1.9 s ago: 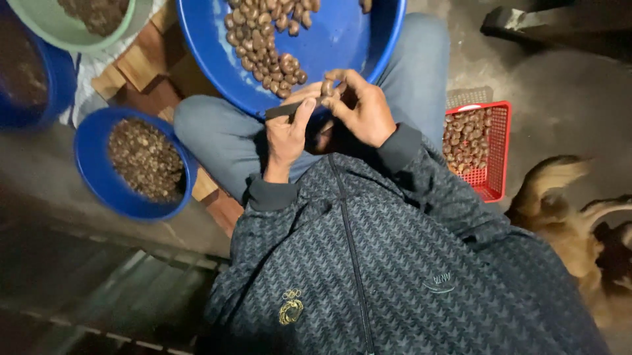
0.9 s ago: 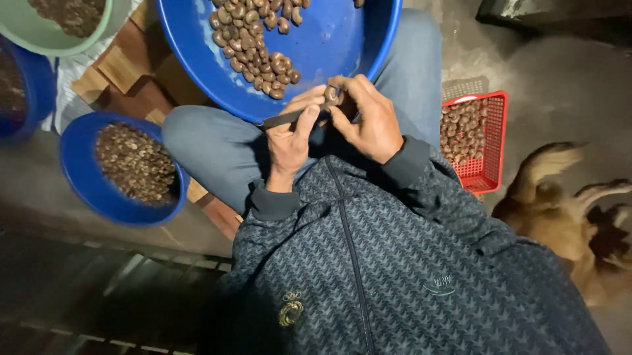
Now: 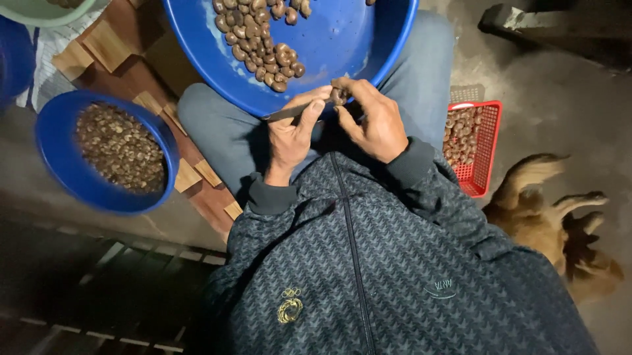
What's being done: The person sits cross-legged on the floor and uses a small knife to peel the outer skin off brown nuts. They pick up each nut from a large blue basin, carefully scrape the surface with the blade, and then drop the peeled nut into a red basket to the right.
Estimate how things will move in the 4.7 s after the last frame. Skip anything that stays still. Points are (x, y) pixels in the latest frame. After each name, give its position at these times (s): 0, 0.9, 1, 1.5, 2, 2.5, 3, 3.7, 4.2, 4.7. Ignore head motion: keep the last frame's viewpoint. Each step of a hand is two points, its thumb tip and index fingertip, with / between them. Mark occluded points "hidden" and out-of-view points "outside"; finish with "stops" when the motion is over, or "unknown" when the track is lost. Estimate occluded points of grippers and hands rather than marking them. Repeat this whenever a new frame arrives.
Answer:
small knife: (298, 109) (294, 113) (294, 114) (293, 114) (293, 113) (290, 114) stops
left hand: (320, 103)/(326, 98) (320, 102)/(325, 95) (320, 102)/(325, 95) (318, 102)/(324, 96) (321, 101)/(325, 94) (315, 101)/(323, 94) (316, 103)/(321, 96) (308, 107)/(320, 99) stops
right hand: (336, 106)/(334, 87) (332, 104)/(332, 82) (331, 104)/(330, 85) (332, 104)/(329, 88) (333, 105)/(329, 87) (330, 107)/(328, 85) (333, 110)/(332, 86) (343, 98)/(341, 84) (350, 98)/(337, 91) (352, 95)/(340, 93)

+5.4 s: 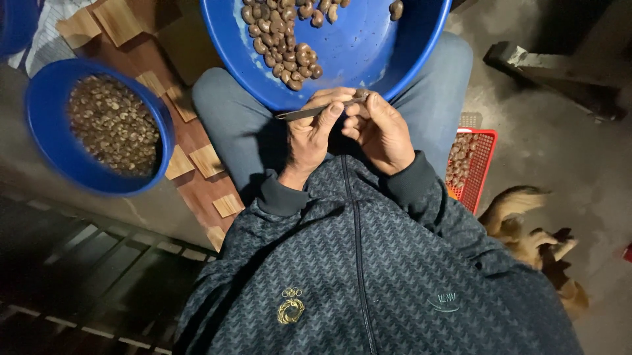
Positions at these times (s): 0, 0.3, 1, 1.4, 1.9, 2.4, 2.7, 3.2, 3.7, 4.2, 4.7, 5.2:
right hand: (375, 95)/(358, 94) (370, 97)/(356, 92) (357, 107)/(348, 90) (354, 111)/(352, 86) (355, 109)/(349, 86) (363, 105)/(350, 84) (367, 104)/(350, 86) (368, 107)/(347, 86) (372, 100)/(349, 81) (370, 101)/(349, 86) stops

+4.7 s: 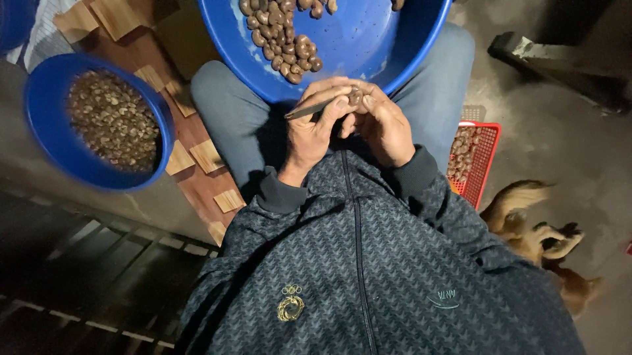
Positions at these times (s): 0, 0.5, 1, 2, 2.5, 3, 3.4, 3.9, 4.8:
small knife: (317, 106) (312, 104) (311, 103) (305, 101) (312, 105) (310, 104) (311, 103) (312, 99) (296, 90)
brown cashew nut: (355, 97) (356, 96) (353, 95) (361, 90) (359, 90) (357, 92) (358, 90) (375, 89) hidden
left hand: (340, 99)/(345, 89) (338, 97)/(345, 88) (336, 96)/(343, 88) (330, 94)/(334, 84) (339, 98)/(346, 90) (335, 98)/(342, 90) (338, 98)/(346, 91) (336, 93)/(344, 91) (303, 84)/(318, 78)
right hand: (369, 98)/(347, 80) (369, 96)/(347, 83) (367, 95)/(347, 85) (364, 95)/(361, 83) (358, 98)/(359, 91) (356, 99)/(357, 89) (363, 93)/(356, 91) (374, 96)/(376, 89) (512, 130)/(517, 124)

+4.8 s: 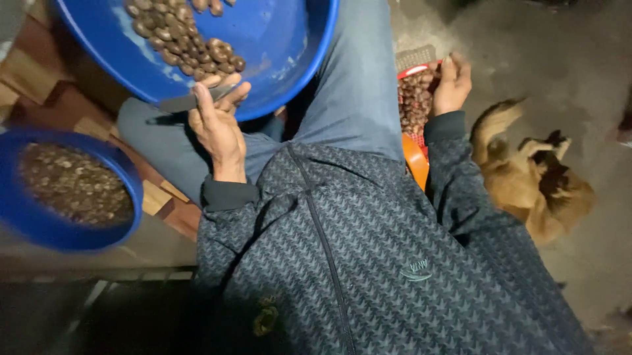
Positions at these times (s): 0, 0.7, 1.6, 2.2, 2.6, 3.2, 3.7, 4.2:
small knife: (196, 100) (200, 106) (177, 112) (163, 133) (189, 143) (189, 154) (187, 158) (179, 154)
brown cashew nut: (167, 11) (167, 11) outside (220, 90) (233, 100) (222, 109) (218, 115) (213, 120)
left hand: (197, 92)/(216, 79) (204, 95)/(218, 83) (175, 101)/(200, 86) (175, 118)/(186, 100) (216, 123)/(220, 106) (219, 128)/(224, 114) (216, 130)/(221, 114) (205, 126)/(215, 112)
right hand: (449, 61)/(454, 53) (253, 35)/(243, 12) (217, 23)/(196, 9) (243, 89)/(239, 84) (251, 104)/(244, 81) (240, 118)/(234, 95) (236, 121)/(232, 99) (228, 124)/(229, 105)

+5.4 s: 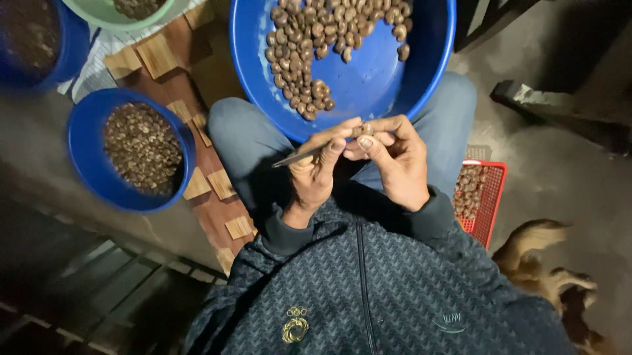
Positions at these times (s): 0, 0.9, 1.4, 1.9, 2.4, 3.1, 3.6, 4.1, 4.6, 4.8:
left hand: (342, 139)/(352, 132) (350, 137)/(359, 126) (349, 138)/(359, 128) (350, 140)/(360, 131) (343, 135)/(350, 129) (345, 146)/(353, 139) (343, 146)/(351, 138) (350, 150)/(358, 142) stops
right hand: (364, 137)/(367, 126) (375, 128)/(376, 119) (374, 131)/(376, 121) (371, 134)/(374, 126) (368, 134)/(372, 124) (376, 139)/(375, 122) (370, 146)/(369, 123) (364, 147)/(366, 124) stops

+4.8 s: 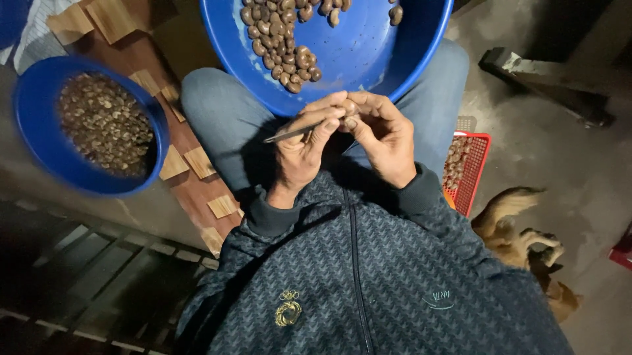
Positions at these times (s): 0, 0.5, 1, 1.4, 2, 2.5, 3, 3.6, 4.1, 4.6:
small knife: (302, 129) (301, 125) (284, 112) (279, 103) (259, 104) (264, 98) (271, 104) (289, 112) (291, 118) (285, 120)
brown cashew nut: (349, 108) (350, 108) (390, 101) hidden hidden hidden hidden hidden hidden hidden
brown cashew nut: hidden hidden hidden hidden hidden (283, 49) (303, 57) (324, 98) (319, 103) (316, 111)
left hand: (338, 120)/(345, 113) (337, 114)/(345, 107) (314, 104)/(322, 93) (296, 96)/(306, 91) (276, 94)/(284, 80) (283, 90)/(289, 78) (289, 98)/(295, 83) (310, 102)/(319, 90) (316, 110)/(326, 100) (311, 110)/(320, 98)
right hand: (348, 119)/(351, 94) (348, 119)/(354, 97) (394, 109)/(401, 91) (477, 146)/(482, 151) (353, 51)/(340, 19) (324, 74)/(317, 61) (321, 72)/(321, 59) (330, 100)/(325, 88) (336, 105)/(332, 85) (340, 113)/(335, 93)

